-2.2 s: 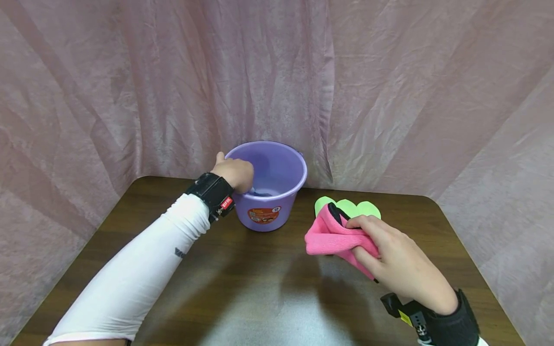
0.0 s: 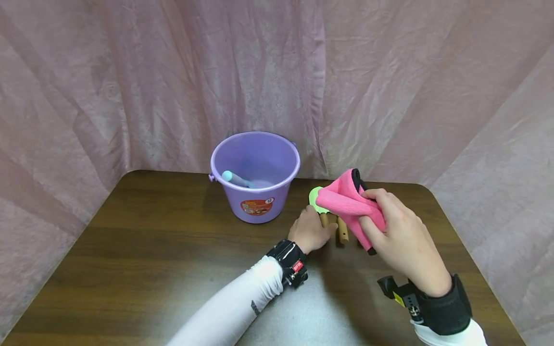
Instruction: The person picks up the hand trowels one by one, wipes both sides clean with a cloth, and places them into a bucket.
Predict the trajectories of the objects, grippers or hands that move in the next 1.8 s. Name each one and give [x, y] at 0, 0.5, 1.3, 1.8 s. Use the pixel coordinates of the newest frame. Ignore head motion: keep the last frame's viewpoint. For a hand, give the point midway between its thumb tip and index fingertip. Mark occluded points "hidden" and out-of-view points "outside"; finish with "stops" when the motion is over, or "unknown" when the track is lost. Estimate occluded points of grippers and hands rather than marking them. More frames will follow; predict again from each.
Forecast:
green trowel with wooden handle: [321, 210] [322, 211] [314, 206] [305, 221]
left hand: [322, 219] [318, 220] [306, 219] [291, 234]

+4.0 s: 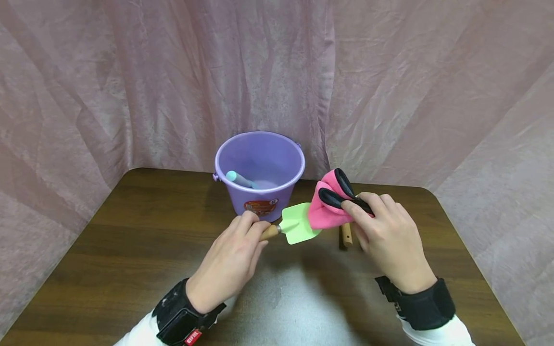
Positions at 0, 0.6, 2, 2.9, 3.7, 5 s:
pink cloth with black trim: [332, 203] [332, 201] [324, 204] [334, 198] [306, 214] [335, 205]
green trowel with wooden handle: [286, 227] [285, 225] [282, 221] [279, 220] stops
left hand: [267, 235] [267, 234] [265, 231] [262, 229] [262, 227] [257, 228]
right hand: [347, 209] [346, 210] [338, 212] [346, 209] [319, 225] [345, 210]

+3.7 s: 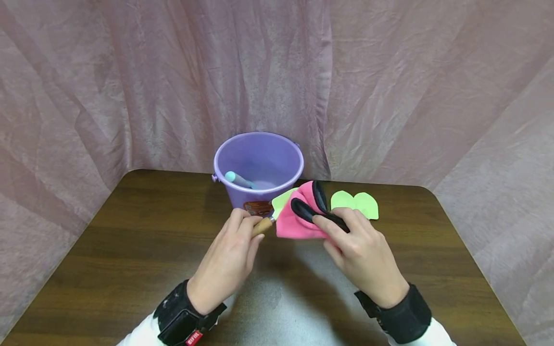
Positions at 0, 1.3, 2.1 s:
pink cloth with black trim: [305, 214] [333, 205] [333, 200]
green trowel with wooden handle: [274, 217] [274, 220] [285, 230]
left hand: [261, 227] [256, 228] [266, 238]
right hand: [318, 225] [344, 209] [345, 209]

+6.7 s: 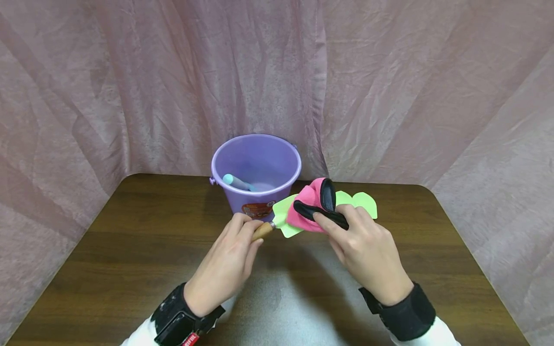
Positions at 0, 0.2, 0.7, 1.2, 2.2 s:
pink cloth with black trim: [313, 207] [321, 203] [334, 195] [329, 200] [302, 226]
right hand: [320, 221] [329, 216] [341, 208] [338, 213] [311, 238]

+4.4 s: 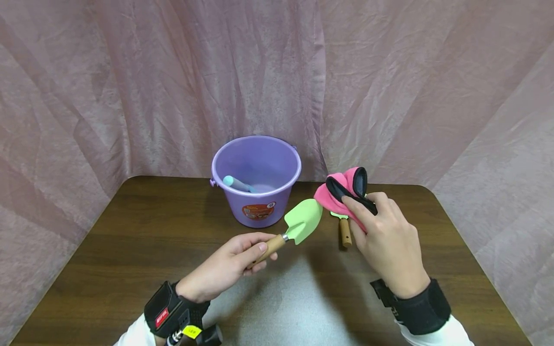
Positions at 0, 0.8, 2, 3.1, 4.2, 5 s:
pink cloth with black trim: [343, 193] [339, 194] [311, 212] [332, 199] [328, 204] [306, 217]
green trowel with wooden handle: [289, 235] [289, 235] [288, 236] [284, 231] [283, 228] [279, 227]
left hand: [273, 245] [274, 247] [274, 246] [269, 241] [267, 238] [266, 236]
right hand: [346, 207] [340, 208] [320, 227] [339, 214] [334, 218] [314, 229]

